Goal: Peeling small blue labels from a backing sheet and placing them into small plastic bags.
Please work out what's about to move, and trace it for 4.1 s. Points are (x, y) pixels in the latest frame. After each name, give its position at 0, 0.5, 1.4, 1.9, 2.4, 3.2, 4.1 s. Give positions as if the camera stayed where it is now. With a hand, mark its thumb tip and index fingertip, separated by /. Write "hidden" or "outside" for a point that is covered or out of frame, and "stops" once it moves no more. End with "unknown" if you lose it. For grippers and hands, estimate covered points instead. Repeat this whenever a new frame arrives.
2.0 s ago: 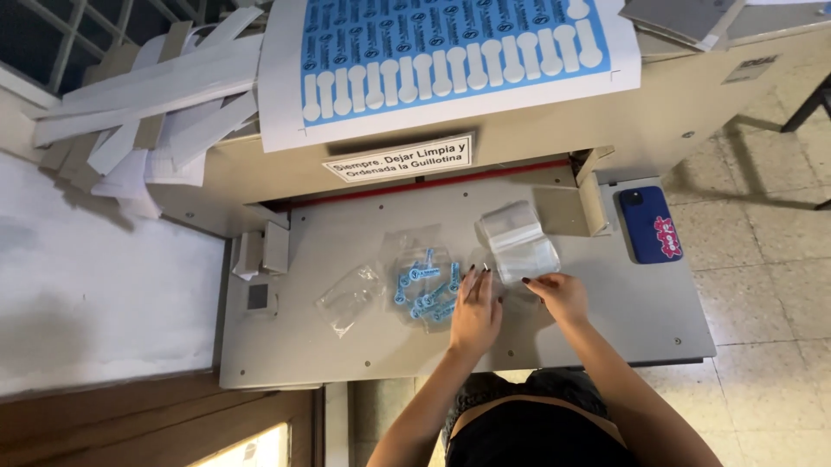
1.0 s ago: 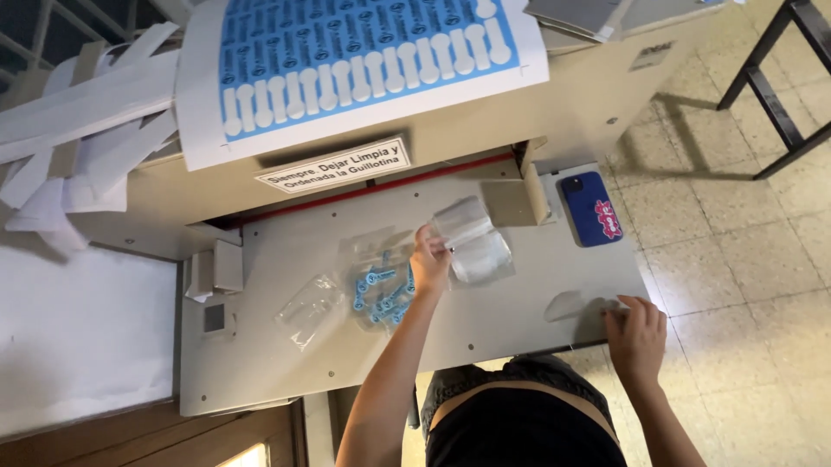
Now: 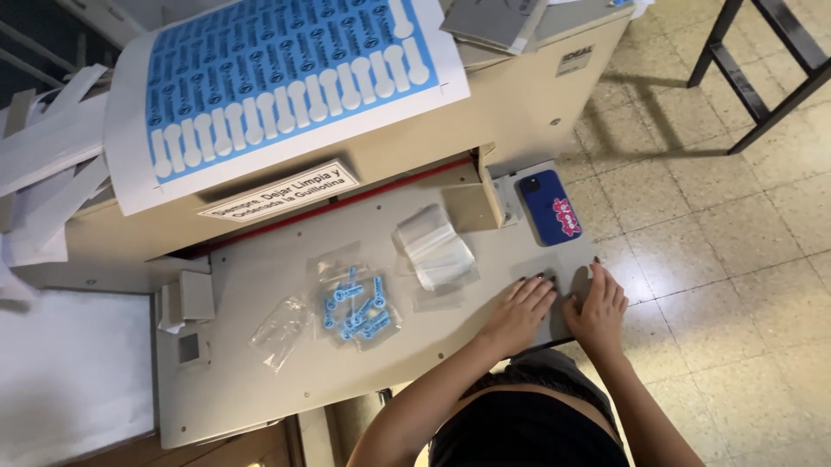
backing sheet of blue labels: (286, 88) (286, 88) (286, 88) (276, 59) (307, 119) (287, 174) outside
left hand: (544, 316)/(555, 293) (557, 338)/(547, 278) (372, 205)/(369, 179) (272, 115)/(289, 97) (368, 269)/(363, 226) (381, 246)/(363, 230) outside
right hand: (577, 299)/(594, 262) (579, 315)/(566, 290) (609, 288)/(612, 265) (559, 294)/(552, 280) (516, 160)/(496, 146) (392, 246)/(400, 226) outside

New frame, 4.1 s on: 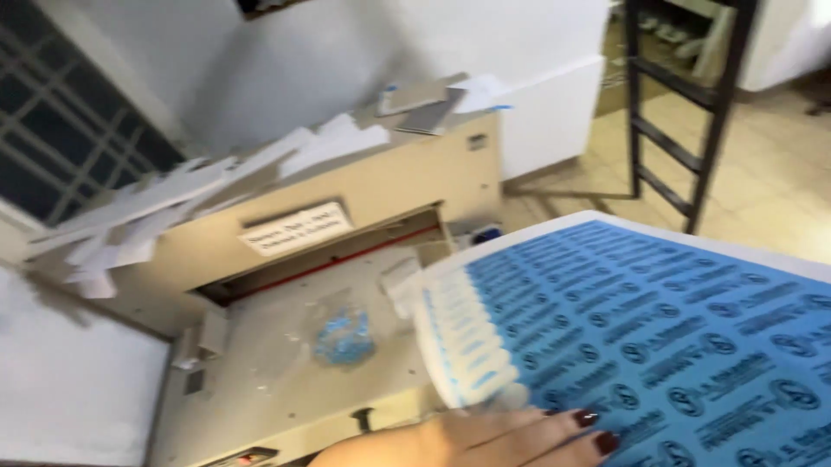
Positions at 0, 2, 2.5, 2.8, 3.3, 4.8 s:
backing sheet of blue labels: (636, 344) hidden (728, 147) (664, 130) (663, 132) (663, 186)
phone in blue case: (486, 236) (431, 123) (434, 98) (434, 106) stops
left hand: outside/(599, 453) (457, 136)/(427, 143) (461, 112)/(426, 92) (654, 127)/(644, 112) (686, 117)/(681, 111) (525, 247)/(529, 247)

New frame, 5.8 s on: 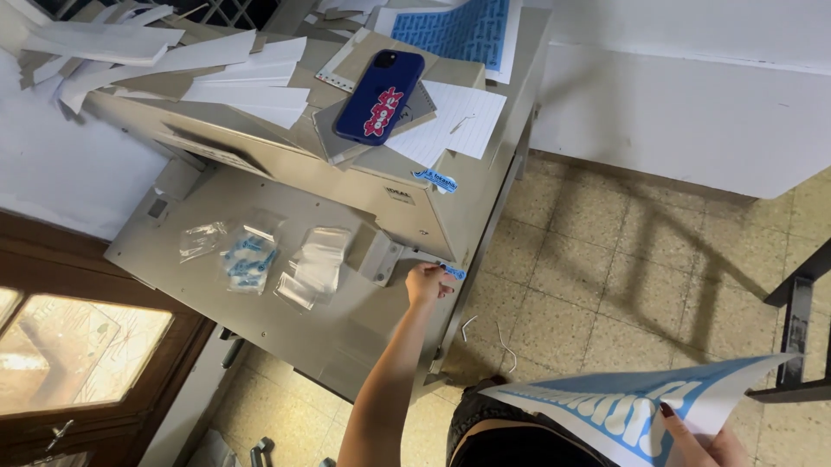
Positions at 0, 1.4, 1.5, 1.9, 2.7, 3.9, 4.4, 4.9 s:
backing sheet of blue labels: (636, 405) (727, 380) (721, 380) (636, 393) outside hidden hidden outside
small blue label: hidden hidden hidden hidden hidden (447, 316) (441, 296) hidden
left hand: (440, 270)/(441, 268) (528, 366)/(548, 363) (530, 354)/(541, 347) (589, 412)/(574, 382) outside unknown
right hand: (664, 403)/(679, 405) (703, 466)/(703, 446) outside/(730, 461) outside outside (466, 320)/(468, 300) (456, 297)/(463, 292) (444, 292)/(473, 303)

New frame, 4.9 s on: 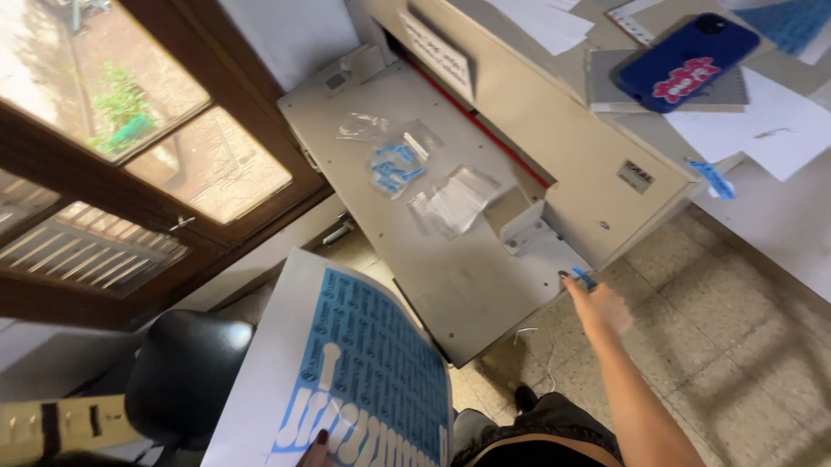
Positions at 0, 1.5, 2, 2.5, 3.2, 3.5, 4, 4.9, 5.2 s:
backing sheet of blue labels: (351, 376) (220, 461) (292, 436) (336, 421) outside outside outside outside outside
small blue label: hidden hidden hidden (357, 391) (416, 409) (535, 296) (570, 295) (560, 296) (561, 296)
left hand: (337, 443)/(332, 429) (221, 466)/(243, 440) (268, 438)/(288, 414) (320, 441)/(338, 412) outside/(386, 454) outside outside outside outside
right hand: (568, 278)/(588, 304) (249, 443)/(245, 437) (321, 396)/(307, 388) (365, 389)/(357, 391) (423, 398)/(427, 405) (553, 296)/(549, 290) (583, 292)/(580, 288) (573, 315)/(567, 305) (570, 321)/(557, 302)

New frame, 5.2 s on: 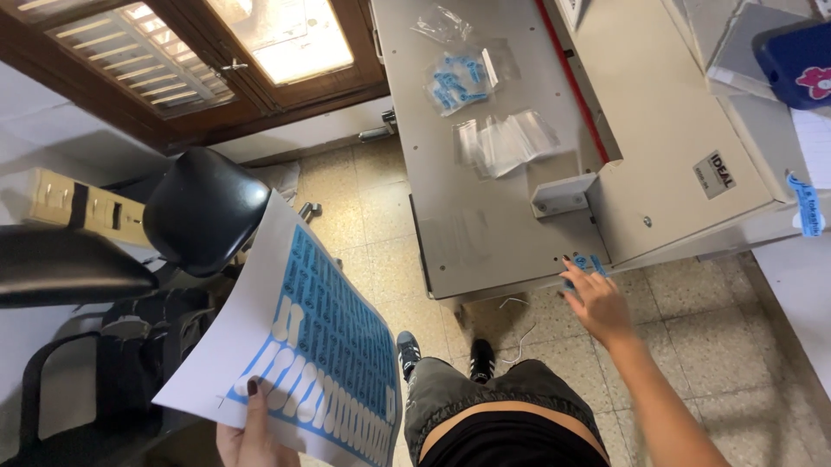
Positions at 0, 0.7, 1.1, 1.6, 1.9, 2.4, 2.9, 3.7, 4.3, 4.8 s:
backing sheet of blue labels: (305, 344) (330, 339) (329, 386) (356, 365) (365, 362) (297, 347) (269, 359) (236, 373) (274, 381) (260, 358)
small blue label: hidden hidden hidden (366, 329) (390, 314) (576, 275) (557, 273) stops
left hand: (256, 376)/(244, 371) (323, 390)/(322, 348) (354, 372)/(334, 349) (361, 369)/(340, 339) (365, 366)/(343, 335) (262, 383)/(214, 373) unknown
right hand: (564, 296)/(561, 274) (357, 362)/(344, 332) (363, 356)/(353, 347) (385, 339)/(373, 326) (403, 310)/(395, 302) (593, 275)/(589, 273) (569, 290)/(563, 283) (562, 292)/(554, 278) (459, 313)/(451, 297) (284, 369)/(269, 343)

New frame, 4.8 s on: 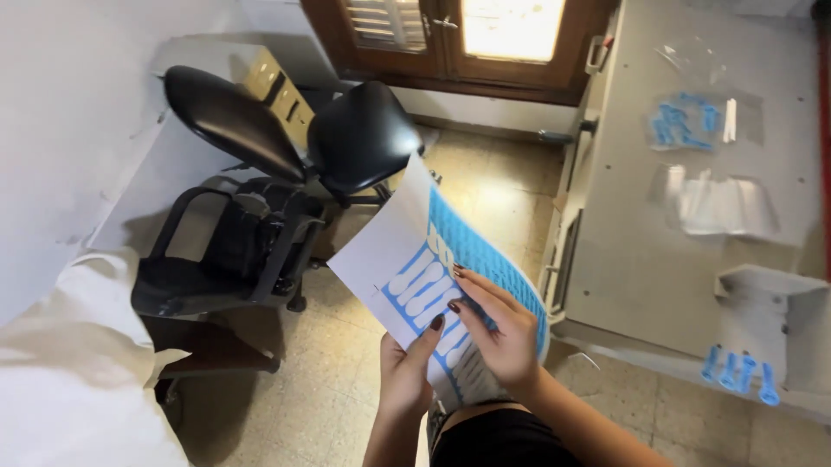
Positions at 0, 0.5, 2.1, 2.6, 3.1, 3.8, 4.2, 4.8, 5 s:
backing sheet of blue labels: (439, 285) (340, 278) hidden hidden (391, 266) (433, 259) (393, 269) (343, 253) (339, 248)
small blue label: hidden hidden (704, 350) (692, 352) (694, 361) stops
left hand: (440, 323)/(435, 291) (357, 303)/(357, 272) unknown
right hand: (456, 306)/(460, 278) (379, 286)/(380, 272) (694, 364)/(718, 362) (687, 364)/(706, 362) (695, 359)/(707, 370) (475, 314)/(491, 277) (419, 289)/(424, 272) (390, 265)/(385, 260) (377, 264)/(376, 258)

